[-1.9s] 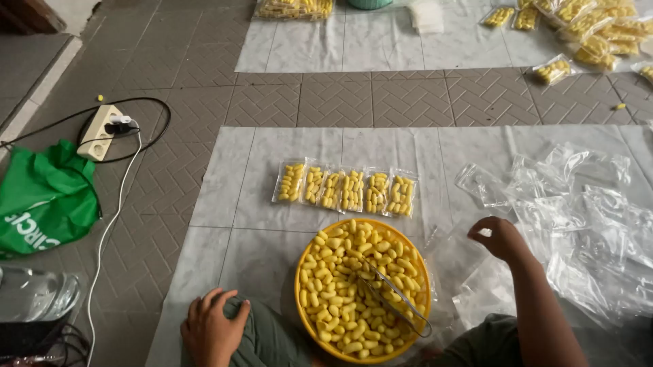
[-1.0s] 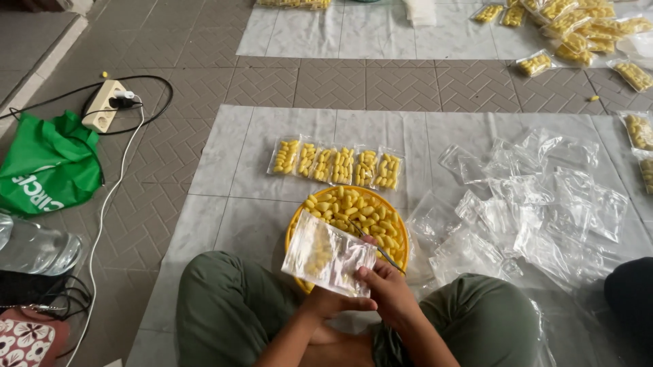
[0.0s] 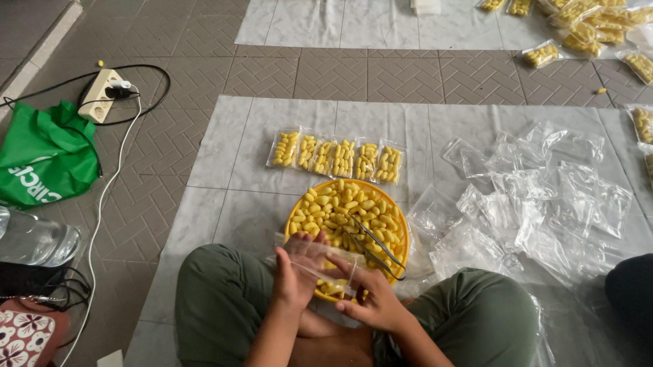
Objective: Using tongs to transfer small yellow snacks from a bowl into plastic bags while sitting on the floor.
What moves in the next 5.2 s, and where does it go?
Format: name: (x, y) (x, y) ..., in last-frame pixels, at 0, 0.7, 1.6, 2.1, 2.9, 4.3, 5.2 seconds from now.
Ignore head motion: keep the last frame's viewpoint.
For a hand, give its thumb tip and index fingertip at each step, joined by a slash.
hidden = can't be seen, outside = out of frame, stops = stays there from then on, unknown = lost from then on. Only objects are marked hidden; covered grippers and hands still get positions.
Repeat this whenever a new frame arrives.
clear plastic bag: (318, 260) (260, 237) (251, 229) (321, 235) (317, 244) (324, 246) (276, 228)
metal tongs: (375, 248) (368, 240) (347, 253) (343, 255) (341, 258) (350, 258) (408, 227)
left hand: (279, 251)/(301, 235) (251, 246)/(282, 219) (255, 237)/(267, 217) (316, 247)/(316, 221) (289, 248)/(296, 239) (292, 248)/(296, 237) (251, 242)/(256, 236)
right hand: (336, 303)/(329, 257) (371, 263)/(385, 233) (368, 272)/(374, 261) (354, 273)/(371, 264) (355, 275)/(367, 249) (361, 274)/(375, 254) (420, 239)/(433, 230)

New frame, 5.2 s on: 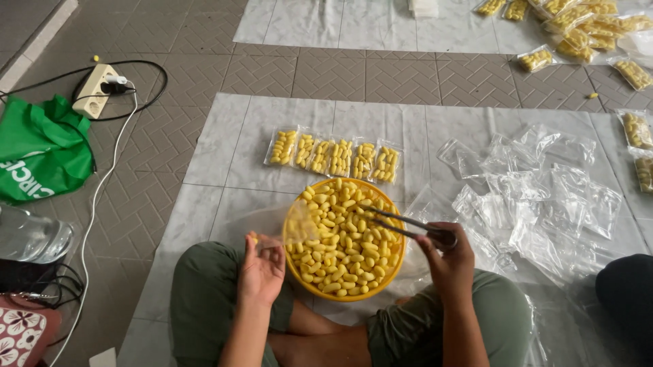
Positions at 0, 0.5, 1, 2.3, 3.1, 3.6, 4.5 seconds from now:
metal tongs: (408, 225) (402, 227) (401, 225) (382, 233) (359, 234) (383, 233) (376, 240)
small bunch of yellow snacks: (253, 236) (258, 241) (251, 243) (265, 244) (248, 246) (247, 243) hidden
right hand: (418, 238)/(431, 229) (403, 235)/(421, 229) (402, 233)/(422, 224) (404, 239)/(406, 238) (353, 243)/(374, 234) (409, 232)/(409, 239) (398, 236)/(401, 243)

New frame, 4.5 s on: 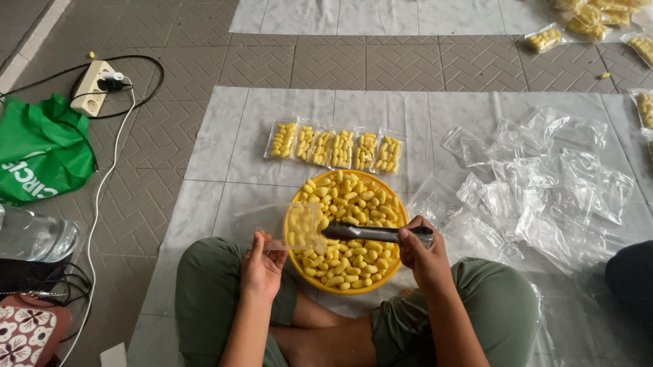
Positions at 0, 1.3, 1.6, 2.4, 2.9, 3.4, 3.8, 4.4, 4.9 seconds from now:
clear plastic bag: (280, 226) (324, 236) (325, 237) (328, 239) (323, 238) stops
metal tongs: (377, 233) (357, 248) (358, 249) (355, 251) (350, 250) (356, 251) (355, 251) (353, 253) (349, 254)
left hand: (255, 234)/(263, 232) (293, 241)/(298, 231) (296, 241)/(300, 236) (294, 242)/(300, 234) (293, 240)/(300, 235) (290, 237)/(293, 234) stops
right hand: (400, 229)/(403, 236) (369, 262)/(383, 248) (370, 265)/(387, 251) (367, 267)/(383, 255) (363, 269)/(379, 253) (368, 266)/(383, 253) (365, 266)/(383, 255) (362, 267)/(380, 258) (359, 269)/(378, 260)

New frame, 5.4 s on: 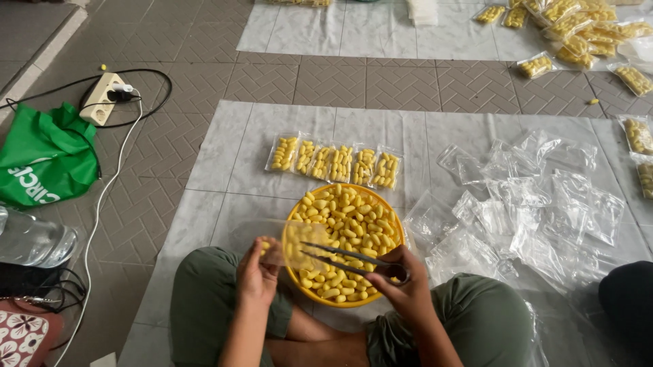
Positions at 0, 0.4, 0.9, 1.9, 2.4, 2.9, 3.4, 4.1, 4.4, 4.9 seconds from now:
clear plastic bag: (286, 245) (233, 230) (229, 230) (236, 229) (258, 233) (278, 236) (270, 238) (327, 249) stops
metal tongs: (355, 261) (393, 241) (371, 254) (355, 261) (375, 251) (374, 253) (373, 251) (353, 257) stops
small bunch of yellow snacks: (264, 247) (217, 249) (216, 250) (223, 251) (243, 249) (257, 245) (251, 249) hidden hidden hidden
left hand: (260, 243)/(264, 239) (207, 245)/(218, 239) (205, 247)/(216, 241) (213, 247)/(221, 241) (234, 244)/(243, 240) (250, 241)/(255, 237) (242, 245)/(249, 241) (296, 250)/(299, 243) stops
right hand: (366, 278)/(381, 266) (395, 257)/(415, 251) (370, 263)/(395, 262) (350, 270)/(373, 270) (401, 256)/(412, 261) (398, 260)/(410, 263) (394, 258)/(411, 262) (368, 266)/(385, 266) (365, 274)/(383, 267) (364, 279)/(381, 267)

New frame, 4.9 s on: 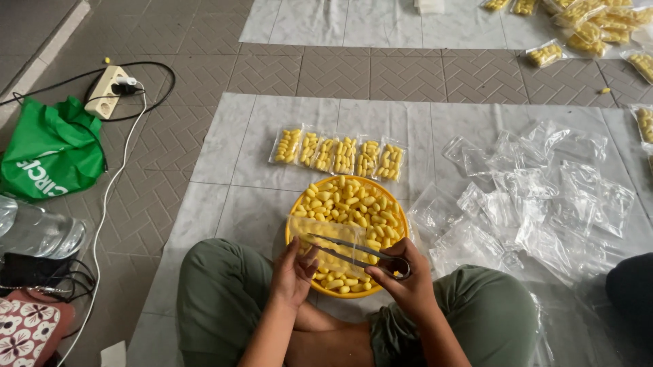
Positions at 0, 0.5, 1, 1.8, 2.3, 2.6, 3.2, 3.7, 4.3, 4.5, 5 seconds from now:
clear plastic bag: (329, 243) (328, 250) (335, 251) (326, 250) (272, 220) (262, 221) (283, 228) (283, 230) (286, 231) (296, 232) (299, 239)
metal tongs: (359, 254) (357, 255) (366, 255) (354, 257) (388, 240) (356, 253) (396, 236) (388, 241) (389, 241) (387, 241) (385, 249)
small bunch of yellow snacks: hidden hidden hidden hidden (248, 239) (241, 243) (258, 242) (259, 243) (261, 245) (270, 244) (275, 247)
left hand: (297, 240)/(301, 235) (298, 242)/(301, 241) (304, 246)/(314, 245) (297, 243)/(302, 240) (243, 226)/(249, 227) (235, 231)/(242, 231) (254, 229)/(261, 230) (256, 230)/(259, 230) (258, 230)/(261, 231) (268, 230)/(272, 232) (270, 233)/(275, 237)
right hand: (367, 271)/(384, 259) (369, 273)/(391, 261) (381, 272)/(396, 258) (365, 272)/(382, 259) (387, 249)/(406, 241) (359, 262)/(374, 252) (409, 246)/(424, 240) (391, 252)/(409, 245) (394, 251)/(410, 244) (397, 250)/(412, 244) (401, 257)/(412, 249)

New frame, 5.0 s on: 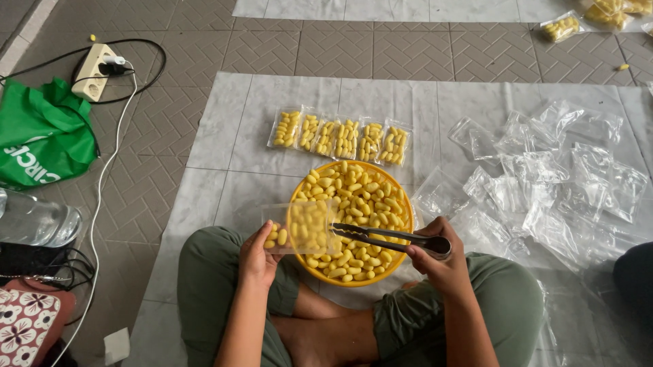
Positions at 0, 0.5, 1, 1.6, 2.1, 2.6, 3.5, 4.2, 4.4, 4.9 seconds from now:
clear plastic bag: (300, 227) (330, 246) (337, 244) (335, 244) (331, 237) (328, 241) (330, 238) (328, 232) (328, 233) (328, 242)
metal tongs: (391, 239) (365, 248) (372, 250) (376, 252) (372, 245) (365, 251) (366, 249) (361, 236) (359, 237) (360, 246)
small bunch of yellow snacks: (276, 236) (298, 242) (302, 242) (306, 245) (298, 238) (295, 239) (296, 235) (297, 236) (297, 239) hidden
left hand: (270, 222)/(276, 225) (297, 228)/(306, 229) (304, 229)/(310, 230) (304, 230)/(311, 231) (299, 225)/(308, 227) (295, 224)/(302, 227) (294, 224)/(302, 221) (293, 225)/(299, 216) (294, 228)/(300, 218) (299, 228)/(305, 227)
right hand: (407, 247)/(419, 238) (378, 260)/(396, 249) (386, 257)/(406, 252) (393, 256)/(412, 251) (388, 255)/(405, 246) (381, 259)/(399, 252) (384, 256)/(397, 250) (379, 250)/(394, 244) (376, 251)/(396, 246) (372, 259)/(395, 248)

